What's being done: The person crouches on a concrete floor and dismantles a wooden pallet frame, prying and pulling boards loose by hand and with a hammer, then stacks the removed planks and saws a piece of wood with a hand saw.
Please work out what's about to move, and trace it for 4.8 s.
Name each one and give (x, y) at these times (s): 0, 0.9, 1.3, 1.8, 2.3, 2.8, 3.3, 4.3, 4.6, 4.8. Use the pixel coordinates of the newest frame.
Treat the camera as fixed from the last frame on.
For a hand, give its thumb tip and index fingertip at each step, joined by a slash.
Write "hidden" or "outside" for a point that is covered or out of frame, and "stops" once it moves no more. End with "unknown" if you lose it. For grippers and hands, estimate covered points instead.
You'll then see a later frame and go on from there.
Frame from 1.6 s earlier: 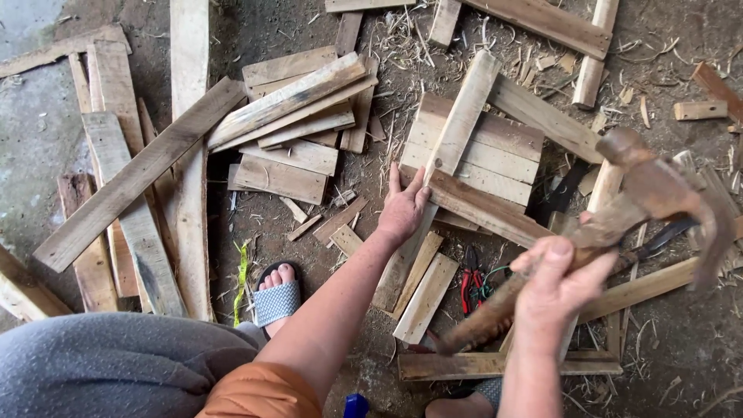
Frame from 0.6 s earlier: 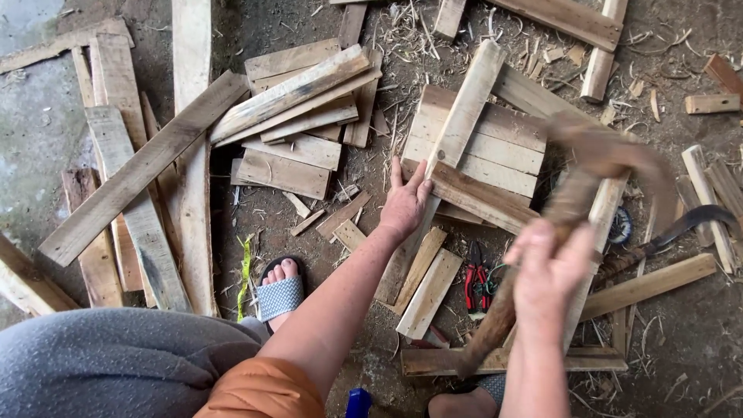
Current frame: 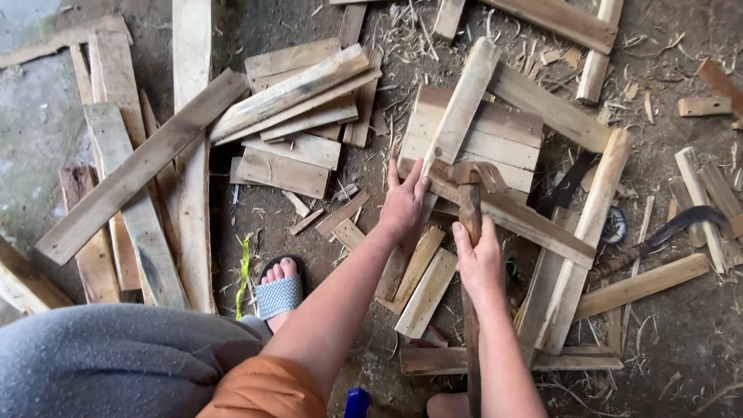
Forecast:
claw hammer with wooden handle: (471, 250) (469, 243) (468, 239) (590, 215) (466, 241) (526, 214) (470, 261) (481, 366) stops
wooden frame with two crossbars: (525, 195) (535, 189) (521, 187) (519, 183) (517, 182) (520, 176) (510, 176) (520, 176) (509, 175) (511, 171)
left hand: (429, 175)/(424, 155) (422, 173)/(419, 153) (422, 170)/(419, 150) (422, 169)/(420, 150) (421, 166)/(417, 145) (421, 164)/(417, 144) (413, 163)/(409, 143) (444, 204)/(424, 191) (437, 200)/(420, 187) (434, 199)/(418, 185)
right hand: (458, 219)/(465, 223) (451, 220)/(465, 215) (453, 206)/(460, 205) (551, 212)/(566, 200) (456, 202)/(464, 198) (515, 199)/(516, 191) (457, 232)/(460, 232) (538, 276)/(553, 273) (527, 276)/(558, 277) (523, 273)/(552, 277)

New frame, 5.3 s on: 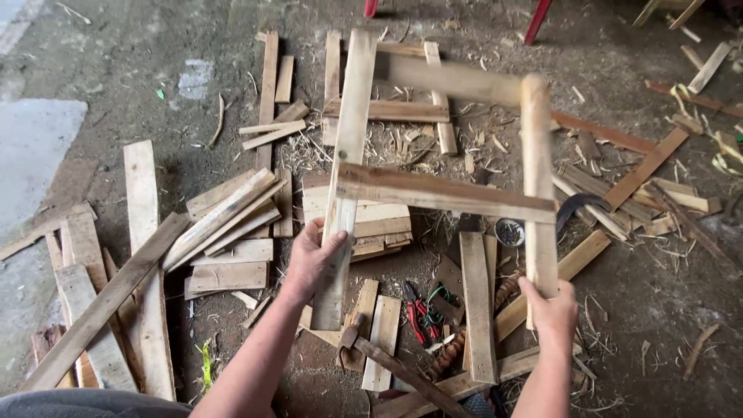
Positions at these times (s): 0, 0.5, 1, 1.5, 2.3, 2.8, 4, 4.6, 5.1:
wooden frame with two crossbars: (441, 183) (445, 100) (432, 81) (453, 90) (391, 166) (375, 164) (390, 77) stops
left hand: (342, 236)/(336, 224) (217, 122)/(239, 141) (215, 108)/(243, 137) (249, 115)/(268, 152) (288, 175)/(297, 195) (280, 187)/(293, 209) (321, 137)/(315, 149) (318, 201)/(319, 190) (317, 247)/(321, 212)
right hand: (525, 281)/(545, 287) (549, 244)/(537, 239) (539, 237)/(527, 232) (542, 238)/(527, 237) (484, 253)/(485, 262) (482, 250)/(483, 256) (475, 143)/(480, 144) (438, 263)/(445, 258) (390, 295)/(391, 294)

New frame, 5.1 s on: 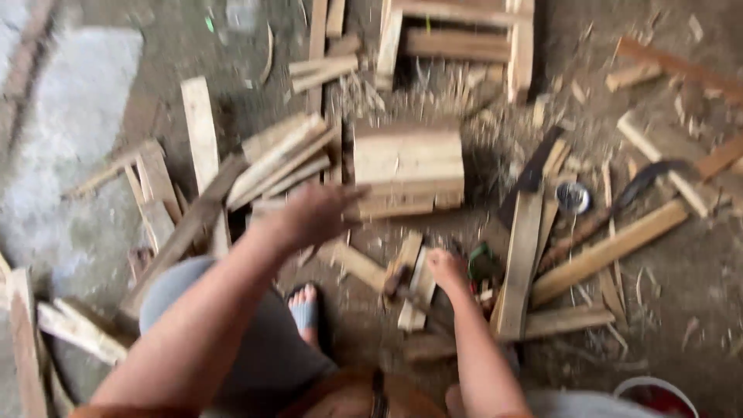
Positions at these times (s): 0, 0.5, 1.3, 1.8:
small slatted wooden stool: (409, 170) (409, 170) (409, 170) (405, 189)
left hand: (364, 220)/(370, 181) (358, 224)/(368, 189) (374, 232)/(370, 198) (371, 222)/(347, 207)
right hand: (433, 260)/(434, 259) (403, 308)/(405, 312) (472, 236)/(478, 234) (446, 213)/(456, 216)

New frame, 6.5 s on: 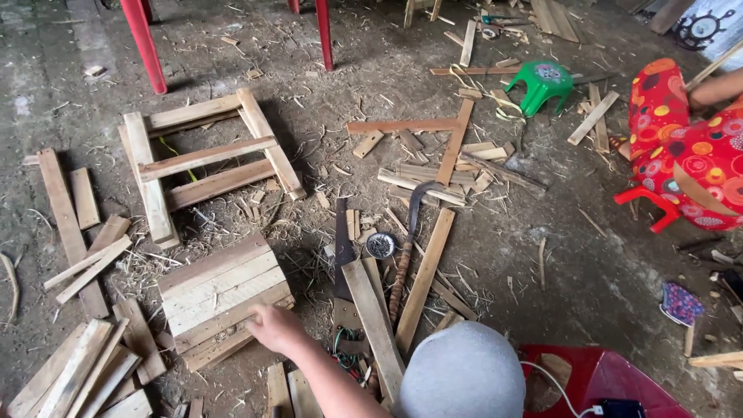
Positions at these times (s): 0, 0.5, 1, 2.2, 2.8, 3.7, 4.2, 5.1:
small slatted wooden stool: (226, 300) (241, 291) (243, 288) (242, 271) stops
hand saw with green string: (344, 261) (344, 261) (344, 261) (344, 261) (335, 244) (270, 251) (311, 258) (290, 268)
right hand: (252, 317)/(251, 305) (253, 309)/(249, 298) (264, 322)/(262, 312) (341, 320)/(352, 314) (325, 278)/(326, 284) (302, 307)/(313, 308) (345, 306)/(350, 294) (326, 345)/(327, 342)

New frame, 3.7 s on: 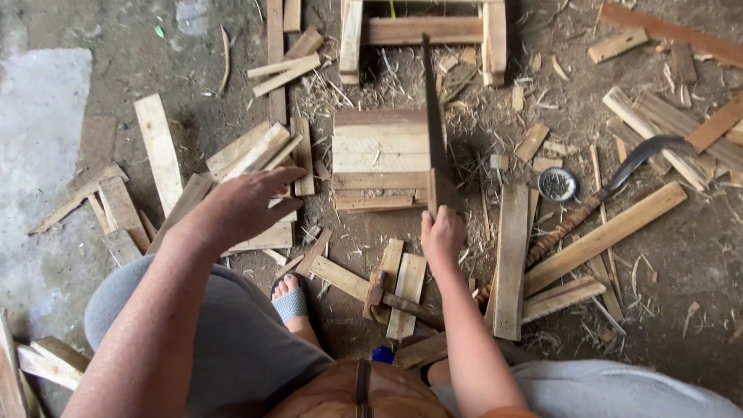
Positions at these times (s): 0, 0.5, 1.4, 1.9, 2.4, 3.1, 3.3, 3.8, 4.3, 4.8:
hand saw with green string: (435, 145) (470, 173) (460, 181) (460, 181) (460, 181) (460, 181) (460, 181) (460, 181) (473, 159) (559, 169)
short pale wooden plank: (406, 295) (406, 295) (406, 295) (406, 295) (409, 300) (428, 200) (423, 196) (389, 176) stops
left hand: (299, 203)/(302, 172) (299, 204)/(304, 168) (298, 202)/(303, 169) (300, 201)/(306, 169) (303, 202)/(306, 170) (391, 236)/(395, 176) (410, 236)/(410, 171) (386, 209)/(383, 157) (384, 214)/(386, 161) (382, 204)/(382, 154)
right hand: (425, 214)/(435, 221) (463, 233)/(473, 224) (428, 258)/(428, 255) (421, 274)/(433, 273) (424, 286)/(429, 288) (470, 197)/(469, 191) (453, 197)/(448, 195) (463, 255)/(467, 241) (449, 251)/(456, 244) (481, 235)/(494, 219)

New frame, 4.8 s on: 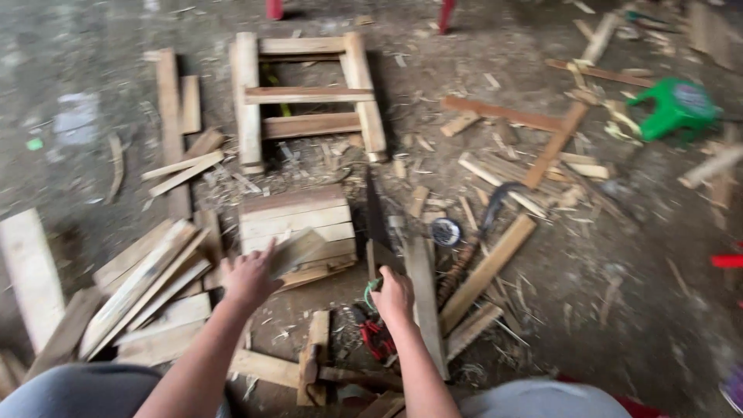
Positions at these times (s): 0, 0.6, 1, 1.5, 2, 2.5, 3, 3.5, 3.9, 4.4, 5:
hand saw with green string: (378, 235) (422, 210) (361, 215) (326, 184) (338, 182) (356, 194) (367, 201) (369, 198) (348, 197) (348, 202) (245, 145)
short pale wooden plank: (282, 258) (277, 246) (276, 242) (269, 244) (274, 241) (270, 238) (272, 240) (276, 239) (277, 242) stops
left hand: (280, 285)/(272, 239) (286, 267)/(267, 231) (278, 261)/(267, 227) (278, 257)/(269, 231) (282, 253)/(274, 229) (277, 247)/(263, 226) (271, 256)/(264, 231) (265, 255)/(267, 229) (256, 266)/(271, 240) (257, 269)/(276, 250) (261, 274)/(277, 236)
right hand: (374, 292)/(381, 275) (416, 251)/(409, 248) (363, 278)/(364, 275) (351, 300)/(351, 299) (350, 301)/(350, 297) (348, 294)/(349, 292) (351, 287)/(351, 285) (344, 298)/(346, 298) (329, 318)/(334, 315) (330, 313)/(340, 326) (357, 303)/(357, 306)

